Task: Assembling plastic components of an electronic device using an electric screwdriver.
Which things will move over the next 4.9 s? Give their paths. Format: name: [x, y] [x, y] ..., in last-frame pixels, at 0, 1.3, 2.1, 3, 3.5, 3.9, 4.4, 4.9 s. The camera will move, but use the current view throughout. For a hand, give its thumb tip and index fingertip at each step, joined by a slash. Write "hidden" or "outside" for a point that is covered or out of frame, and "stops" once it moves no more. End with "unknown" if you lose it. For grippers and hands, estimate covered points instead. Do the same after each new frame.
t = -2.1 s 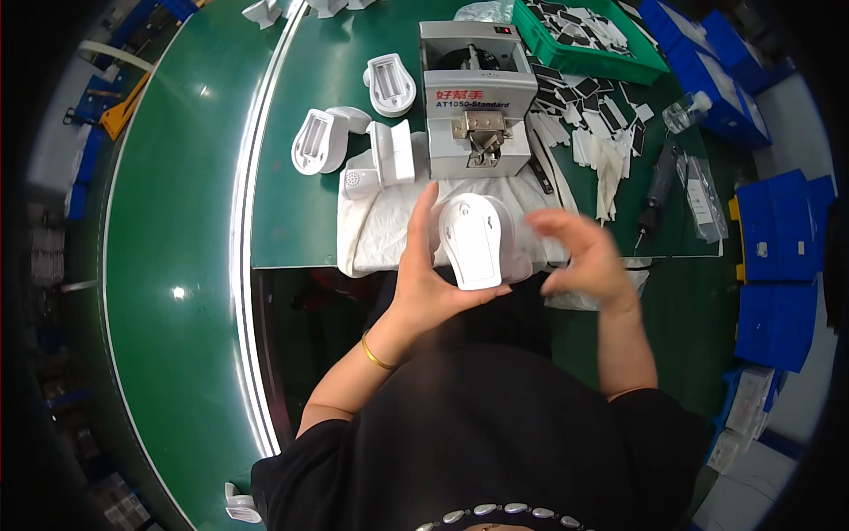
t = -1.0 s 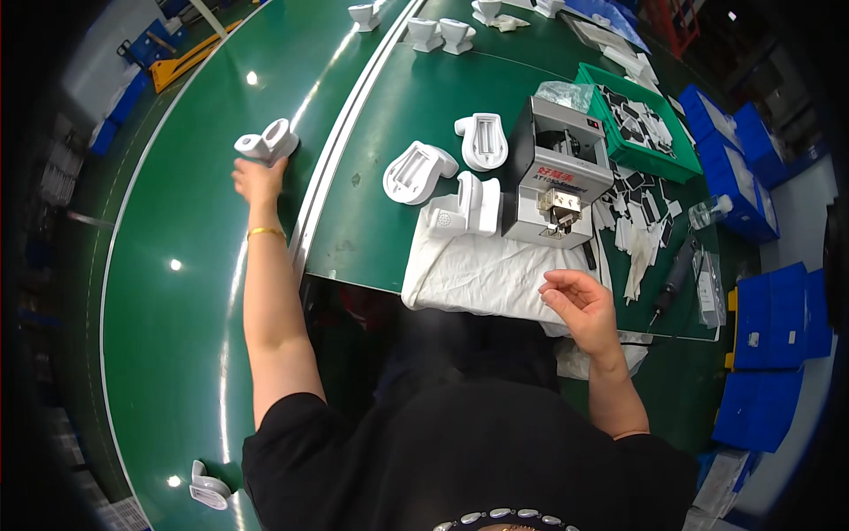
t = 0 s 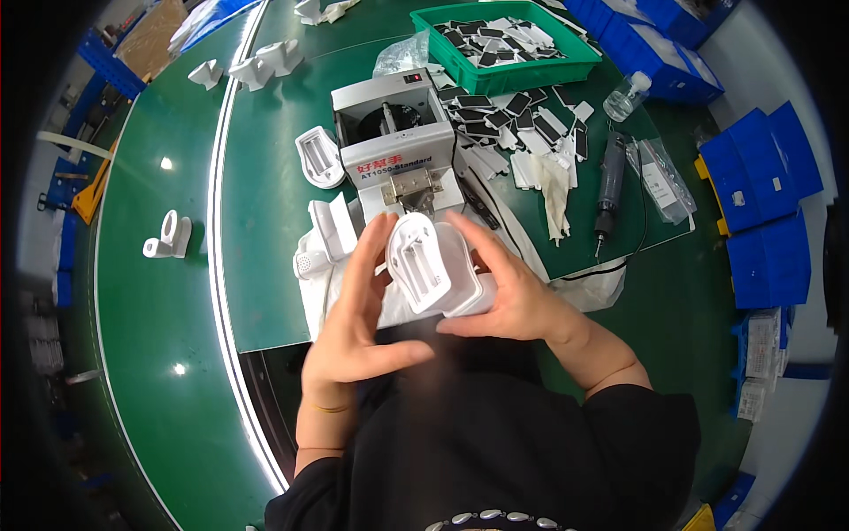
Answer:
white plastic toy toilet: [435, 263] [425, 321] [433, 314] [428, 312] [416, 299] [411, 296] [430, 306] [430, 306]
dark electric screwdriver: [610, 183] [610, 183] [610, 183] [613, 191] [617, 184] [476, 153] [355, 211] [374, 286]
white plastic battery cover: hidden [441, 321] [445, 314] [435, 313] [426, 302] [422, 302] [441, 313] [442, 312]
left hand: [434, 332]/[406, 228] [450, 341]/[419, 262] [454, 344]/[393, 258] [457, 353]/[415, 272] [441, 332]/[416, 270] [437, 330]/[420, 277] [442, 340]/[443, 294] [445, 338]/[442, 295]
right hand: [448, 336]/[452, 213] [445, 297]/[441, 285] [452, 303]/[439, 244] [592, 161]/[624, 144] [627, 168]/[608, 145] [520, 121]/[521, 48] [391, 106]/[396, 51] [432, 263]/[409, 165]

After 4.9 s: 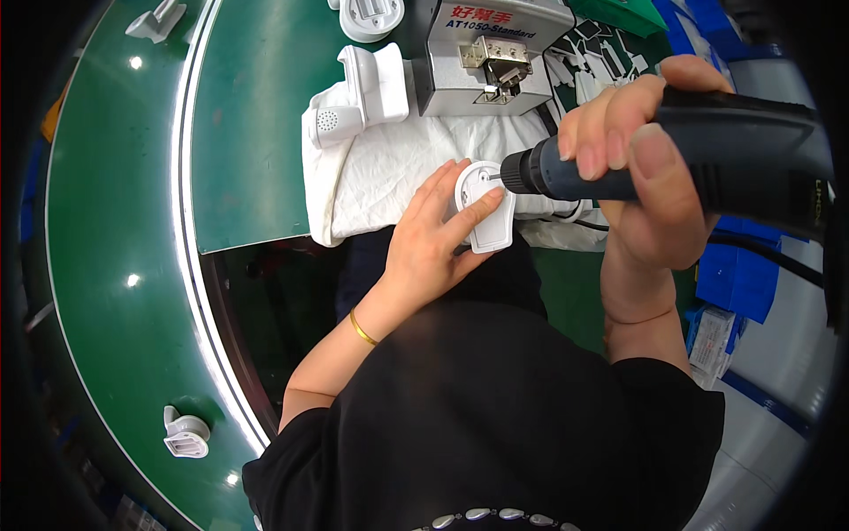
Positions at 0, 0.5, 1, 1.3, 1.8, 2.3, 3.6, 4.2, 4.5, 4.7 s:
white plastic toy toilet: [484, 206] [485, 207] [484, 204] [475, 206] [472, 209] [595, 195] [519, 186] [491, 197] stops
dark electric screwdriver: [677, 157] [656, 166] [675, 137] [679, 125] [662, 126] stops
small white wiping rag: [614, 127] [614, 127] [614, 127] [614, 127] [614, 127] [621, 159] hidden [556, 251] [521, 262] [522, 258]
white plastic battery cover: [490, 216] [490, 219] [489, 216] [480, 218] [475, 219] [597, 200] [524, 192] [495, 200] stops
left hand: [479, 248]/[502, 195] [481, 248]/[501, 195] [483, 242]/[499, 193] [484, 242]/[491, 189] [476, 241]/[485, 193] [584, 241]/[617, 147] [527, 233]/[509, 128] [501, 224]/[467, 150] stops
right hand: [661, 153]/[666, 32] [609, 159]/[638, 72] [589, 129]/[610, 48] [675, 91]/[676, 93] [619, 122]/[632, 108] [617, 173]/[632, 165] [714, 73]/[709, 63] [544, 254]/[545, 236] [520, 245]/[520, 232] [522, 240]/[524, 229]

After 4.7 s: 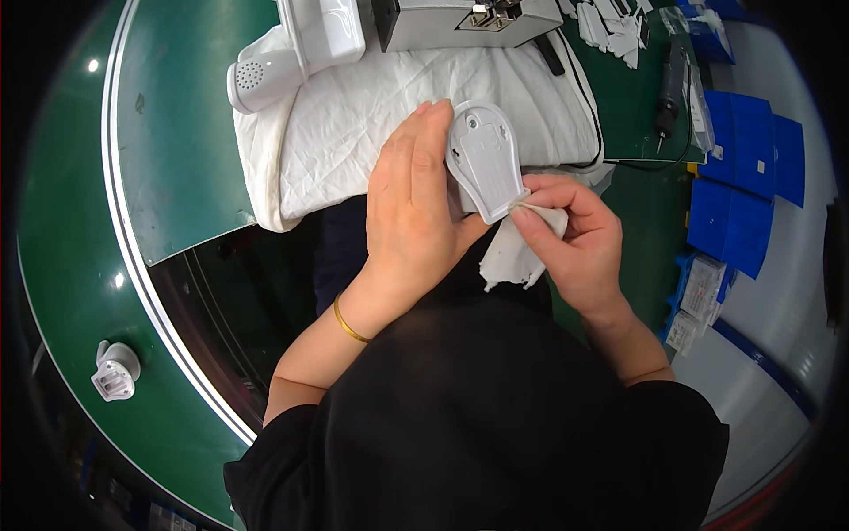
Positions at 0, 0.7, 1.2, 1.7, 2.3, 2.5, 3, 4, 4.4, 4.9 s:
white plastic toy toilet: [484, 161] [487, 163] [487, 165] [486, 163] [490, 161] [487, 163] [483, 162] [473, 160] [459, 178] [468, 171]
small white wiping rag: [519, 247] [518, 253] [509, 253] [505, 258] [507, 254] [506, 256] [499, 258] [545, 175] [566, 151] [544, 103]
white plastic battery cover: [488, 165] [491, 168] [489, 169] [489, 168] [492, 167] [490, 169] [485, 167] [478, 166] [466, 184] [473, 177]
left hand: [485, 193]/[439, 104] [469, 204]/[449, 109] [482, 194]/[446, 106] [471, 198]/[449, 107] [479, 192]/[448, 105] [479, 193]/[448, 107] [475, 197]/[446, 104] [476, 190]/[441, 105] [476, 213]/[418, 113] [480, 208]/[429, 107]
right hand: [517, 220]/[520, 207] [520, 226]/[518, 209] [515, 220]/[514, 206] [509, 229]/[509, 216] [514, 223]/[516, 209] [514, 225]/[514, 213] [505, 222]/[507, 213] [559, 143]/[562, 127] [601, 137]/[599, 106] [574, 120]/[580, 106]

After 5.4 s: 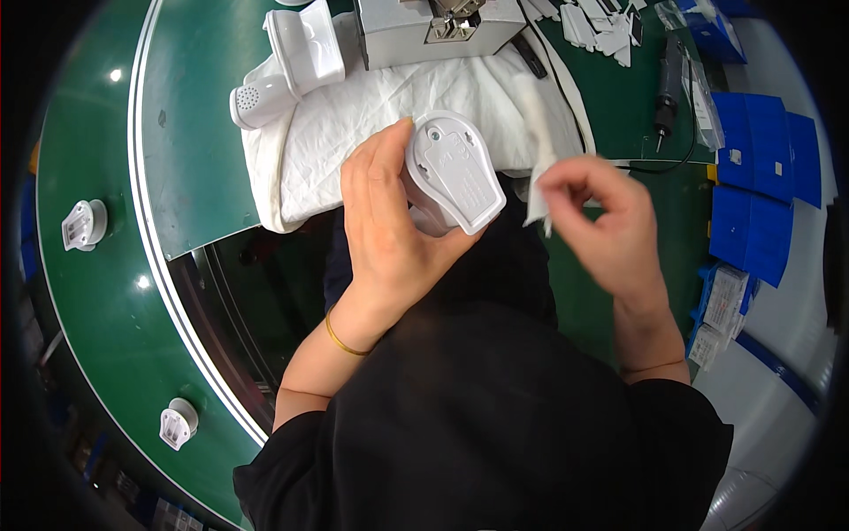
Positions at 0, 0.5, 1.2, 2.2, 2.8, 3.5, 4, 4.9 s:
white plastic toy toilet: [452, 171] [464, 166] [483, 165] [489, 160] [487, 156] [486, 161] [491, 164] [478, 166]
small white wiping rag: [539, 157] [497, 192] [498, 182] [498, 194] [501, 200] [498, 197] [499, 197] [498, 175]
right hand: [550, 192]/[547, 180] [501, 221]/[505, 185] [500, 211]/[509, 180] [488, 221]/[494, 194] [498, 221]/[504, 188] [482, 228]/[490, 194] [482, 221]/[492, 191] [480, 198]/[499, 156]

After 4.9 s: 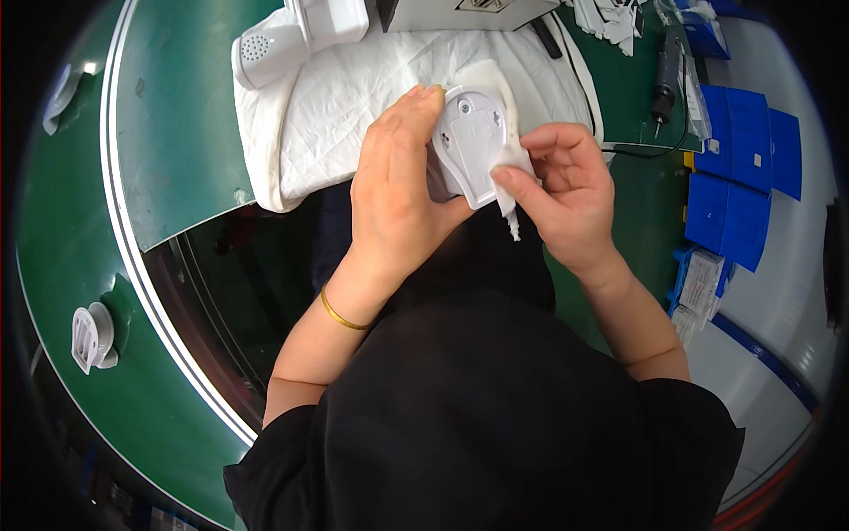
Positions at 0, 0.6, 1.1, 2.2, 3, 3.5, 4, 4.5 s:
white plastic toy toilet: [468, 146] [449, 141] [445, 158] [438, 101] hidden hidden hidden hidden
white plastic toy toilet: hidden hidden hidden hidden hidden hidden outside [212, 13]
white plastic toy toilet: [93, 337] [93, 337] [93, 337] [93, 337] [93, 337] [93, 337] [93, 337] [87, 241]
small white wiping rag: [512, 153] [488, 132] [589, 47] [598, 43] stops
white plastic battery cover: [472, 151] [459, 154] [457, 175] hidden hidden hidden hidden hidden
left hand: [476, 174]/[438, 89] [463, 179]/[428, 97] [470, 217]/[416, 100] [447, 191]/[310, 65] [94, 133]/[94, 125] unknown
right hand: [497, 175]/[518, 133] [466, 149]/[488, 127] [584, 25]/[599, 29] [464, 197]/[473, 117] [518, 68]/[518, 45] [595, 37]/[593, 25] [538, 101]/[541, 85] [617, 89]/[618, 88]

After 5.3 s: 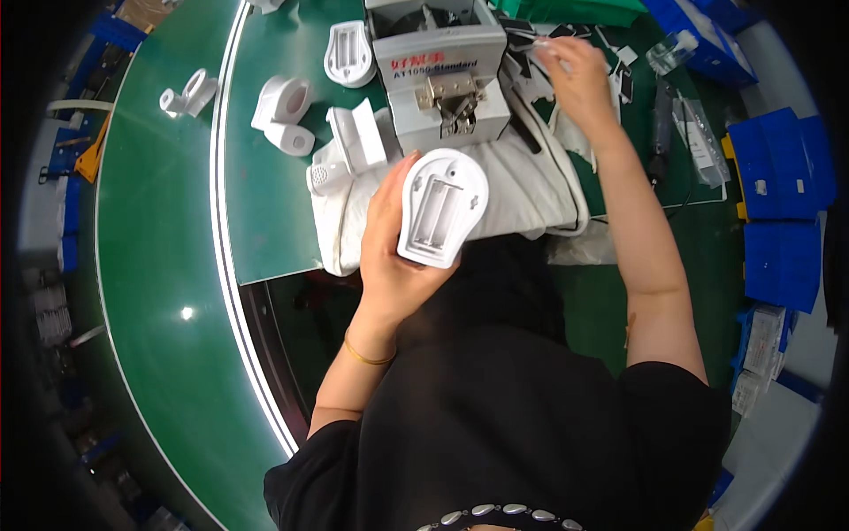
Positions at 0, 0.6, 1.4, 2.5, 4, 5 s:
white plastic toy toilet: [442, 207] [472, 214] [470, 233] [472, 221] [478, 231] [611, 308]
white plastic battery cover: [537, 46] [490, 228] [554, 224] [477, 236] [482, 243] [607, 306]
left hand: [451, 238]/[417, 162] [483, 237]/[446, 170] [499, 265]/[422, 201] [490, 237]/[448, 178] [471, 239]/[452, 190] [579, 315]/[634, 287]
right hand: [540, 52]/[538, 37] [499, 226]/[504, 178] [568, 222]/[587, 162] [493, 229]/[491, 174] [499, 225]/[506, 203] [597, 335]/[642, 274]

